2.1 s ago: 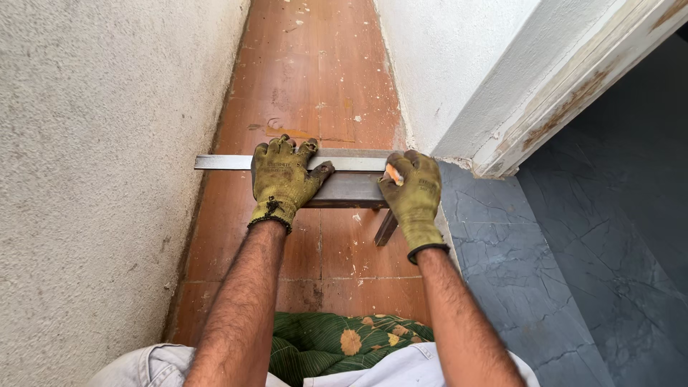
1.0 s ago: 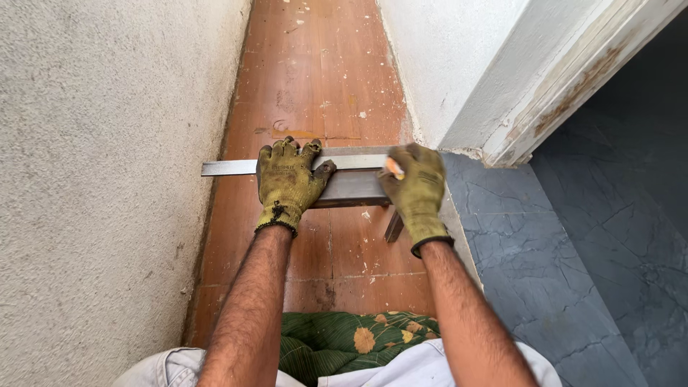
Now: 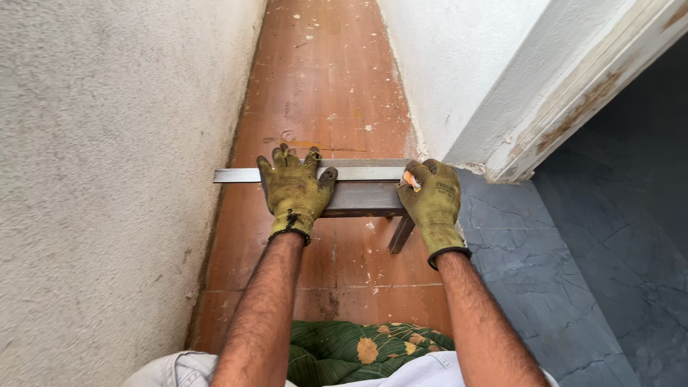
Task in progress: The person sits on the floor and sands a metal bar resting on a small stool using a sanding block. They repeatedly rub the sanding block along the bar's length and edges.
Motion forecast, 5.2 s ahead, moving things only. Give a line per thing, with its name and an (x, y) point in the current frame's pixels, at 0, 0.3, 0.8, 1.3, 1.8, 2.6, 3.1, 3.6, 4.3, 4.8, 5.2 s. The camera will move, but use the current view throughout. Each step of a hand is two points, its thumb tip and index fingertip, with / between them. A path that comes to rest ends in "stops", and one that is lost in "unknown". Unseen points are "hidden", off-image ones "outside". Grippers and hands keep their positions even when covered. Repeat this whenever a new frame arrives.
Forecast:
flat metal bar: (323, 174) (316, 174) (348, 174) (372, 170) (374, 175) (370, 171) (372, 173) (371, 169) (373, 170) stops
orange sanding block: (415, 181) (357, 181) (434, 180) (374, 180) (304, 185) (396, 182) (326, 182) (409, 174) (368, 176) (450, 173) (346, 177)
left hand: (332, 172)/(311, 150) (302, 161)/(271, 142) (285, 156)/(269, 171) (289, 152)/(268, 168) (277, 165)/(276, 173) (274, 155)/(279, 174) (275, 155)/(280, 173) (272, 157)/(276, 170) (291, 151)/(268, 160) (283, 147)/(286, 163) (277, 148)/(285, 167)
right hand: (399, 187)/(406, 170) (348, 193)/(349, 174) (420, 185)/(427, 171) (365, 192)/(366, 168) (304, 196)/(303, 172) (386, 195)/(389, 170) (319, 195)/(323, 169) (398, 178)/(402, 154) (355, 179)/(365, 161) (442, 179)/(444, 164) (338, 189)/(336, 171)

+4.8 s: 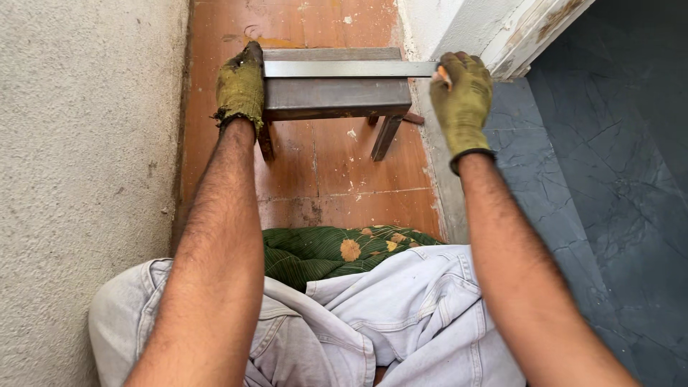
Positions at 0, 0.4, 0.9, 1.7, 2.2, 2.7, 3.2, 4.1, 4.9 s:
flat metal bar: (360, 69) (365, 69) (368, 72) (365, 65) (370, 72) (365, 73) (363, 81) (367, 63) (366, 85)
orange sanding block: (448, 75) (330, 80) (358, 81) (271, 81) (374, 81) (420, 78) (332, 90) (402, 67) (317, 98)
left hand: (255, 42)/(261, 66) (248, 44)/(260, 71) (250, 54)/(254, 72) (246, 42)/(261, 76) (248, 49)/(265, 81) (247, 48)/(253, 73) (250, 60)/(234, 76) (257, 50)/(252, 74) (257, 60)/(249, 77)
right hand: (439, 83)/(442, 64) (322, 94)/(319, 72) (350, 85)/(349, 64) (276, 88)/(266, 62) (366, 85)/(368, 61) (406, 85)/(411, 62) (326, 100)/(323, 68) (389, 88)/(399, 55) (318, 103)/(314, 75)

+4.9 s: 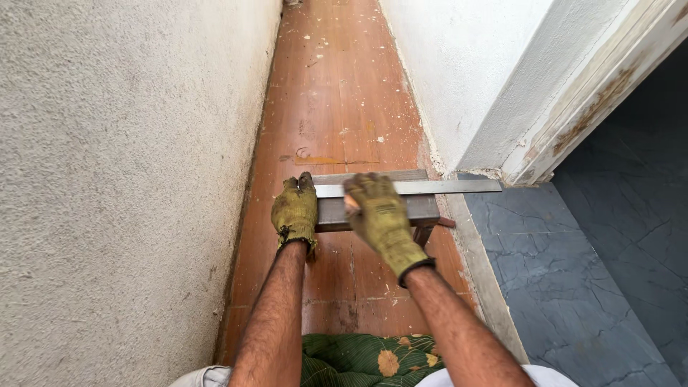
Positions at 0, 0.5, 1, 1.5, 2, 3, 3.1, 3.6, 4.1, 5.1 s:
orange sanding block: (355, 202) (340, 203) (431, 194) (470, 195) (334, 207) (441, 196) (419, 195) (418, 194) (336, 206) (429, 192)
left hand: (305, 174)/(297, 185) (302, 190)/(297, 191) (294, 179)/(293, 195) (297, 181)/(294, 196) (292, 182)/(290, 193) (292, 179)/(291, 194) (292, 180)/(291, 194) (298, 181)/(295, 195) (296, 182)/(289, 193) (299, 176)/(286, 194)
right hand: (355, 207)/(352, 184) (343, 211)/(340, 184) (425, 192)/(430, 171) (458, 202)/(461, 179) (334, 220)/(325, 198) (429, 199)/(439, 174) (412, 199)/(415, 174) (409, 203)/(412, 176) (331, 211)/(333, 183) (422, 197)/(429, 170)

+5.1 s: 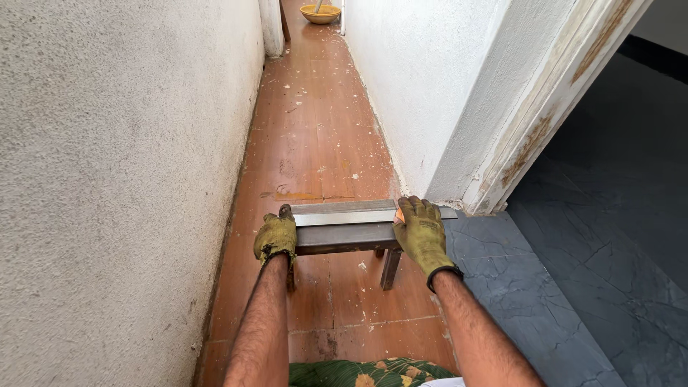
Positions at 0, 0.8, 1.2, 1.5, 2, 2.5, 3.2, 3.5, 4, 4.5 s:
flat metal bar: (363, 217) (367, 219) (359, 217) (367, 220) (368, 218) (368, 217) (352, 222) (341, 220) stops
orange sanding block: (403, 216) (389, 214) (369, 222) (379, 224) (412, 220) (317, 230) (338, 231) (405, 223) (399, 226) (376, 226)
left hand: (284, 204)/(272, 221) (283, 207)/(277, 212) (275, 210)/(276, 218) (280, 213)/(278, 217) (301, 212)/(277, 215) (287, 210)/(272, 220) (267, 215)/(263, 224) (275, 209)/(235, 202) (324, 223)/(317, 212) (321, 222)/(315, 212)
right hand: (397, 221)/(402, 197) (382, 218)/(393, 197) (360, 233)/(361, 209) (369, 228)/(378, 208) (404, 228)/(408, 206) (313, 240)/(314, 212) (332, 239)/(332, 217) (400, 226)/(404, 206) (390, 236)/(388, 216) (368, 232)/(367, 213)

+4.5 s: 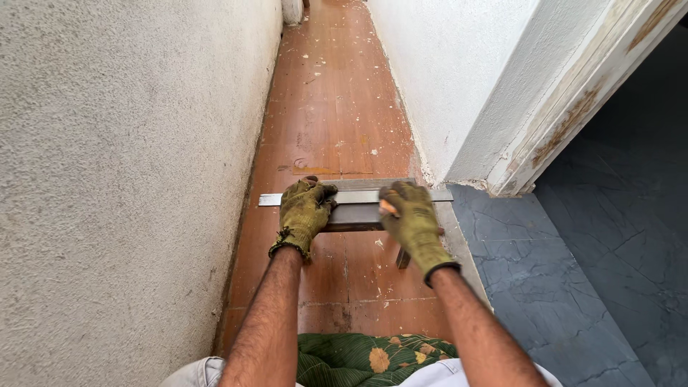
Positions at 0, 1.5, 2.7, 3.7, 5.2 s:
flat metal bar: (356, 197) (361, 191) (325, 190) (319, 191) (318, 190)
orange sanding block: (390, 206) (434, 198) (415, 193) (402, 192) (392, 192)
left hand: (334, 201)/(328, 190) (341, 192)/(328, 176) (352, 198)/(344, 183) (354, 197)/(343, 182) (352, 193)/(349, 179)
right hand: (382, 212)/(381, 193) (422, 208)/(427, 186) (405, 202)/(413, 179) (391, 208)/(394, 181) (378, 209)/(386, 187)

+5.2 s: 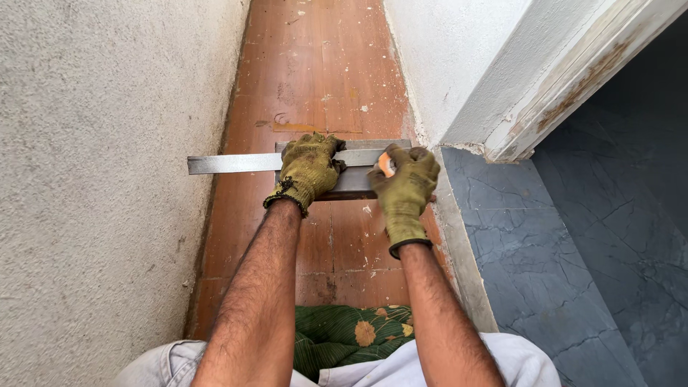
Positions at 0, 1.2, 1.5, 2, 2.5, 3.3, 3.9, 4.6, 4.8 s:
orange sanding block: (388, 164) (389, 168) (378, 161) (378, 165) (406, 164) (395, 169) (361, 171) (435, 159) (396, 172)
right hand: (371, 183)/(382, 158) (377, 175)/(388, 151) (363, 180)/(374, 151) (376, 179)/(387, 150) (382, 174)/(397, 152) (375, 172)/(392, 149) (368, 183)/(377, 155) (417, 166)/(432, 147) (382, 188)/(393, 161)

